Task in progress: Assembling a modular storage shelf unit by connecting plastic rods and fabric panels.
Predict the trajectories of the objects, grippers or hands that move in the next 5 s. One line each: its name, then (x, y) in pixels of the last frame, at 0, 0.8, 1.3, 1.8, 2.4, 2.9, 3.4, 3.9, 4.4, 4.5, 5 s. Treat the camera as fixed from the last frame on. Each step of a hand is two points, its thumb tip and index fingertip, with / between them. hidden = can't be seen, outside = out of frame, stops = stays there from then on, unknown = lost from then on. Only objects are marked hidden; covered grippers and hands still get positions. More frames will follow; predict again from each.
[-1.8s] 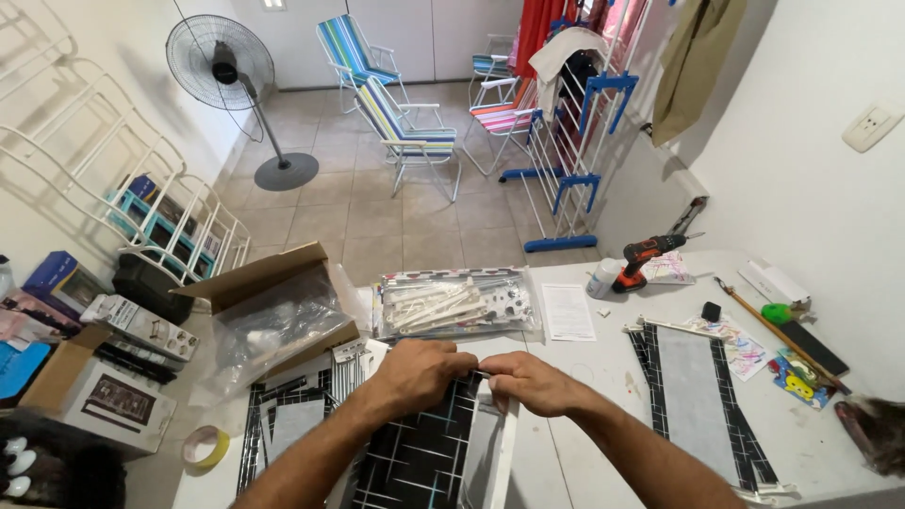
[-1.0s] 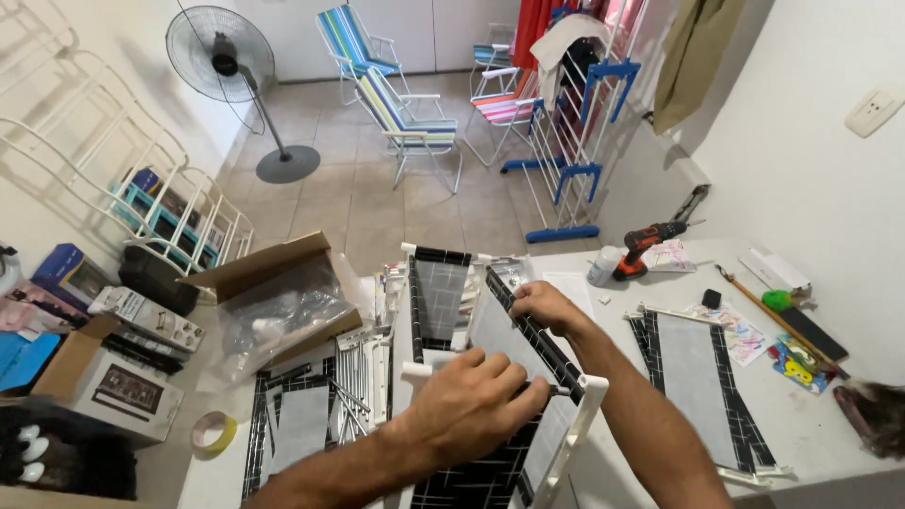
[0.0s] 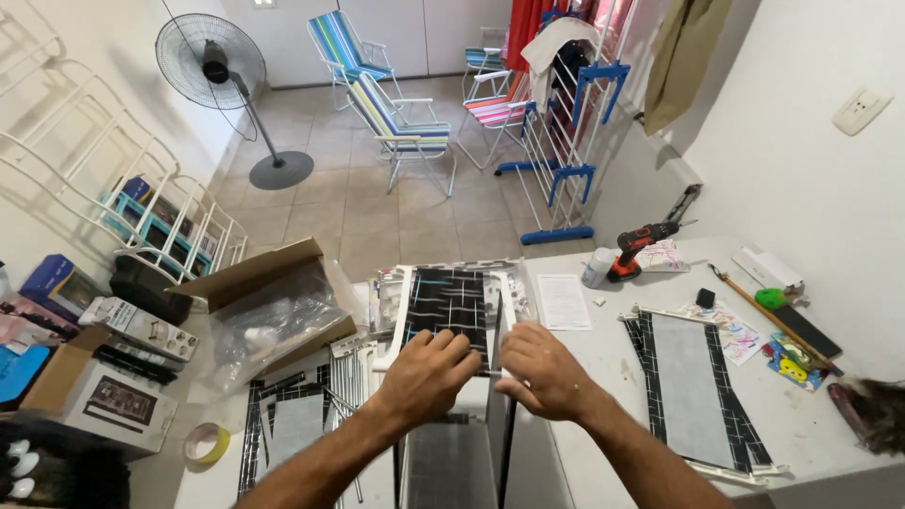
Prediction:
large fabric shelf panel with white ends: (506, 410) (512, 424) (518, 433) (533, 425) (536, 421) (599, 470) (696, 355) (687, 399) (696, 397) stops
large fabric shelf panel with white ends: (400, 452) hidden hidden hidden hidden (424, 377) (444, 366) (469, 361) (458, 357) (456, 368) (297, 418)
small black patterned fabric sleeve: (448, 314) (440, 353) (435, 438) (437, 448) (404, 436) (403, 435) (442, 427) (493, 424) (478, 417) (454, 436) outside
small black patterned fabric sleeve: (450, 467) (453, 496) hidden hidden hidden (462, 350) (478, 313) (498, 313) (489, 320) (491, 323) (374, 355)
short metal rod: hidden hidden hidden hidden (456, 346) (376, 321) (380, 347) (425, 358) (446, 357) (427, 370) (290, 465)
short metal rod: hidden hidden hidden hidden hidden hidden (528, 452) (570, 457) outside outside outside
left hand: (466, 358)/(464, 366) (477, 454)/(460, 453) (489, 430)/(480, 397) (473, 357)/(469, 354) (440, 351)/(441, 354) (367, 339)/(373, 327) (377, 357)/(375, 345) (422, 365)/(424, 360) (425, 396)/(402, 369) (406, 450)/(355, 422) outside
right hand: (496, 389)/(507, 377) (501, 459)/(476, 437) (481, 331)/(490, 346) (477, 343)/(483, 362) (532, 338)/(502, 336) (655, 393)/(641, 357) (771, 425)/(781, 391) (704, 448)/(710, 431) (482, 441)/(499, 450) (465, 455)/(504, 455) outside

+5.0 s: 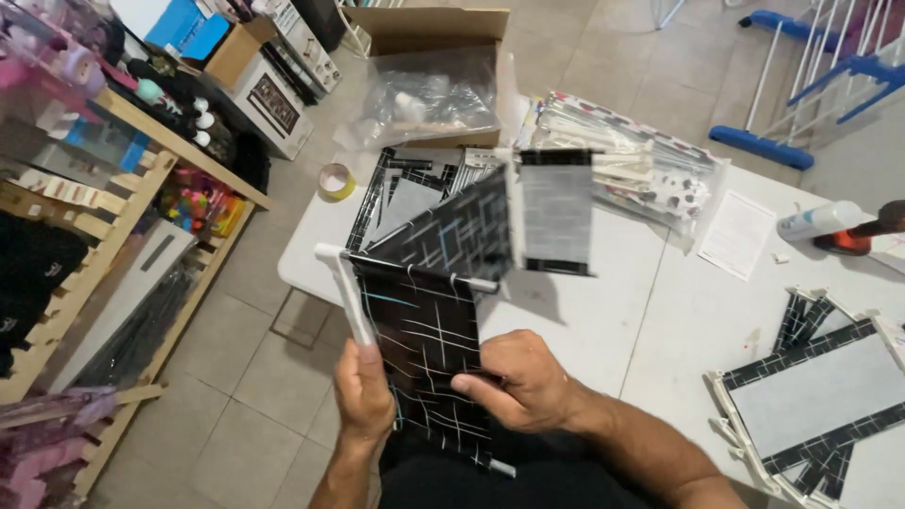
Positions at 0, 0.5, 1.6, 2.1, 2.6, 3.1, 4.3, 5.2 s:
large fabric shelf panel with white ends: (452, 233) (105, 282) (195, 312) (201, 345) (188, 349) (87, 380) (301, 238) (591, 247)
small black patterned fabric sleeve: (424, 353) (465, 244) (352, 206) (352, 206) (352, 206) (352, 206) hidden hidden
small black patterned fabric sleeve: (556, 212) (224, 162) (327, 227) (349, 260) (349, 252) (362, 230) (396, 225) (396, 225)
short metal rod: hidden hidden hidden hidden hidden (221, 236) (413, 161) (850, 252)
short metal rod: (431, 273) (64, 273) (137, 322) (76, 363) (50, 371) (66, 350) (300, 384) (444, 383)
short metal rod: (495, 465) (219, 414) (210, 487) outside outside outside (212, 444) (336, 411)
left hand: (370, 348)/(378, 367) (55, 378)/(94, 377) (105, 400)/(131, 409) (78, 442)/(98, 453) (64, 451)/(82, 464) (32, 456)/(51, 475) (161, 367)/(176, 365) (438, 297)/(437, 278)
right hand: (454, 378)/(501, 386) (491, 238)/(493, 260) (358, 209)/(374, 217) (356, 244)/(366, 259) (362, 236)/(381, 253) (381, 226)/(388, 238) (401, 147)/(395, 168) (843, 199)/(805, 234)

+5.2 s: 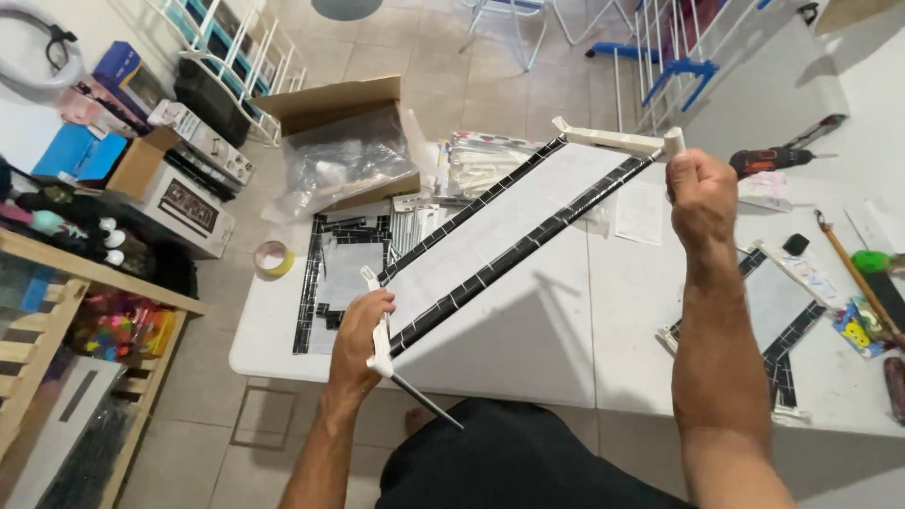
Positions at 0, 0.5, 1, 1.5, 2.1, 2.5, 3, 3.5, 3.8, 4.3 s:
large fabric shelf panel with white ends: (516, 238) (450, 262) (295, 294) (318, 238) (205, 274) (179, 279) (192, 268) (167, 283) (165, 277) (137, 342)
short metal rod: (693, 177) (643, 252) (471, 327) (382, 309) hidden hidden hidden hidden hidden hidden
short metal rod: (427, 402) (334, 352) (200, 419) (321, 344) (307, 316) (282, 343) (292, 362) (291, 342) (272, 347) (460, 326)
short metal rod: (328, 465) (386, 428) (346, 473) (287, 416) (255, 426) (254, 427) (251, 429) (249, 431) (244, 427) (213, 492)
short metal rod: hidden (587, 283) (446, 237) (383, 236) hidden hidden hidden hidden hidden (223, 275)
left hand: (399, 325)/(393, 307) (332, 308)/(334, 313) (218, 412)/(226, 435) (239, 328)/(249, 329) (285, 339)/(267, 343) (260, 364)/(246, 366) (262, 380)/(258, 376) (235, 382)/(249, 374) (232, 378)/(231, 368) (69, 449)/(109, 447)
right hand: (681, 147)/(668, 180) (638, 227)/(637, 226) (478, 316)/(479, 303) (501, 209)/(497, 207) (275, 311)/(284, 332) (252, 341)/(282, 367) (257, 375)/(304, 371) (276, 351)/(318, 350) (271, 346)/(300, 378) (453, 322)/(447, 335)

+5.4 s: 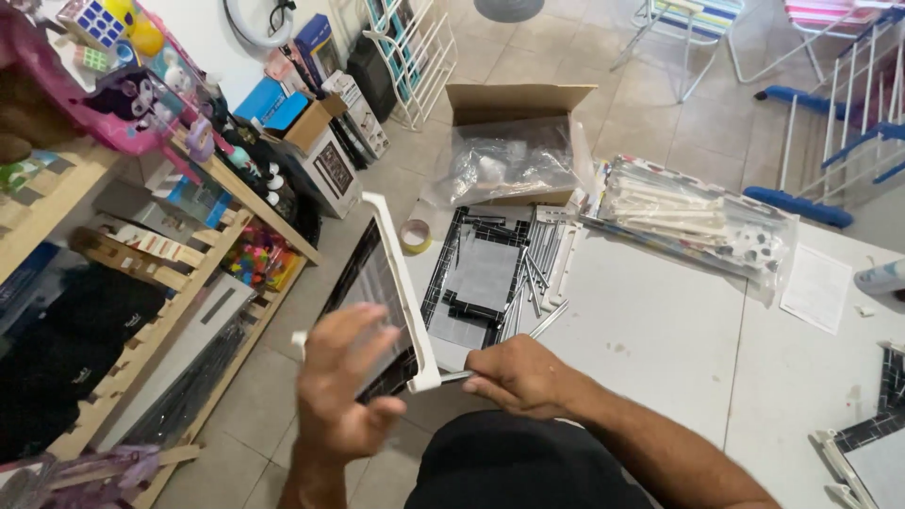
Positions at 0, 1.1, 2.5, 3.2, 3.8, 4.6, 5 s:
large fabric shelf panel with white ends: (371, 318) (358, 399) (379, 346) (354, 352) (352, 411) (342, 353) (361, 308)
short metal rod: (460, 376) (473, 353) (488, 314) (515, 316) (570, 332) (556, 283) (556, 283)
short metal rod: hidden hidden hidden hidden (483, 438) (498, 442) (490, 342)
left hand: (400, 403)/(395, 331) (454, 361)/(431, 360) (471, 323)/(440, 314) (412, 307)/(397, 313) (319, 308)/(312, 325) (254, 203)/(224, 187) (496, 360)/(482, 342)
right hand: (463, 387)/(488, 386) (483, 364)/(487, 358) (514, 319)/(512, 312) (531, 313)/(534, 325) (561, 340)/(566, 335) (489, 452)/(501, 439) (497, 335)/(504, 362)

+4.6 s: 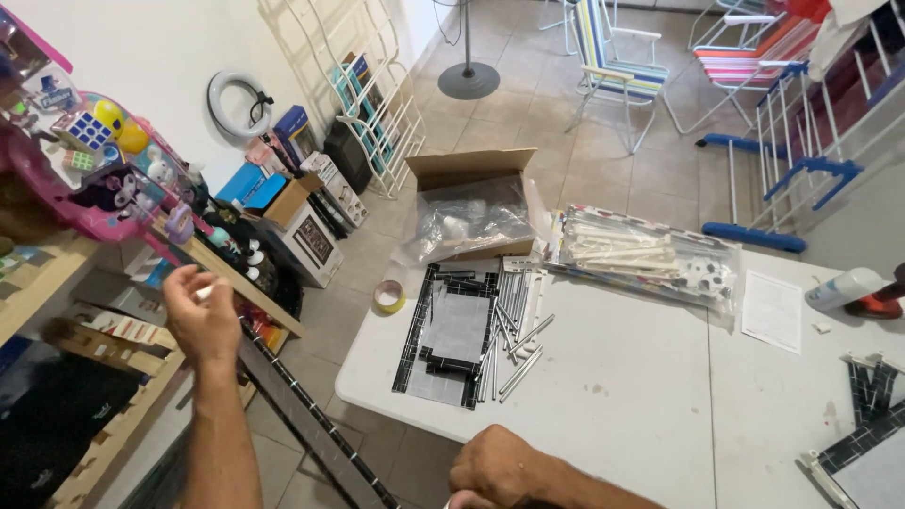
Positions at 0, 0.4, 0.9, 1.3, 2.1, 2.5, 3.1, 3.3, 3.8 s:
large fabric shelf panel with white ends: (304, 417) (325, 365) (320, 377) (343, 382) (343, 482) (309, 508) outside (336, 425) (473, 335)
short metal rod: (464, 495) (450, 393) (439, 383) (468, 436) (440, 395) (541, 414) hidden hidden hidden
left hand: (220, 280)/(193, 268) (445, 406)/(437, 392) (421, 369)/(425, 377) (456, 422)/(462, 427) (413, 375)/(429, 379) (329, 385)/(344, 392) (372, 406)/(388, 416) (419, 386)/(430, 394) (702, 396)/(695, 371)
right hand: (453, 505)/(470, 493) (455, 384)/(467, 412) (444, 387)/(446, 394) (471, 428)/(490, 471) (444, 400)/(456, 404) (532, 419)/(533, 414) (520, 442)/(523, 439) (534, 451)/(535, 451) (643, 442)/(626, 435)

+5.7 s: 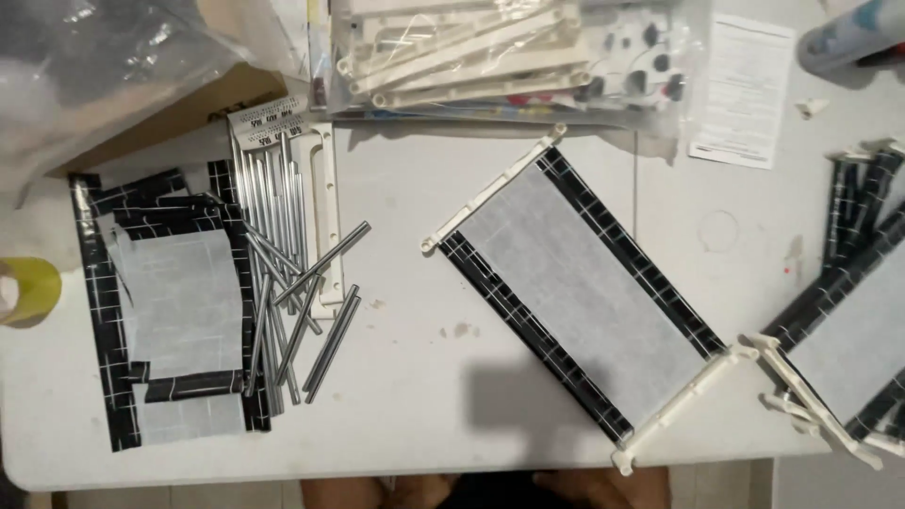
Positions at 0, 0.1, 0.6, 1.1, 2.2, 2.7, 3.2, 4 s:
large fabric shelf panel with white ends: (583, 294) (583, 294) (574, 293) (552, 292) (555, 281) (582, 390) (506, 495) (507, 492)

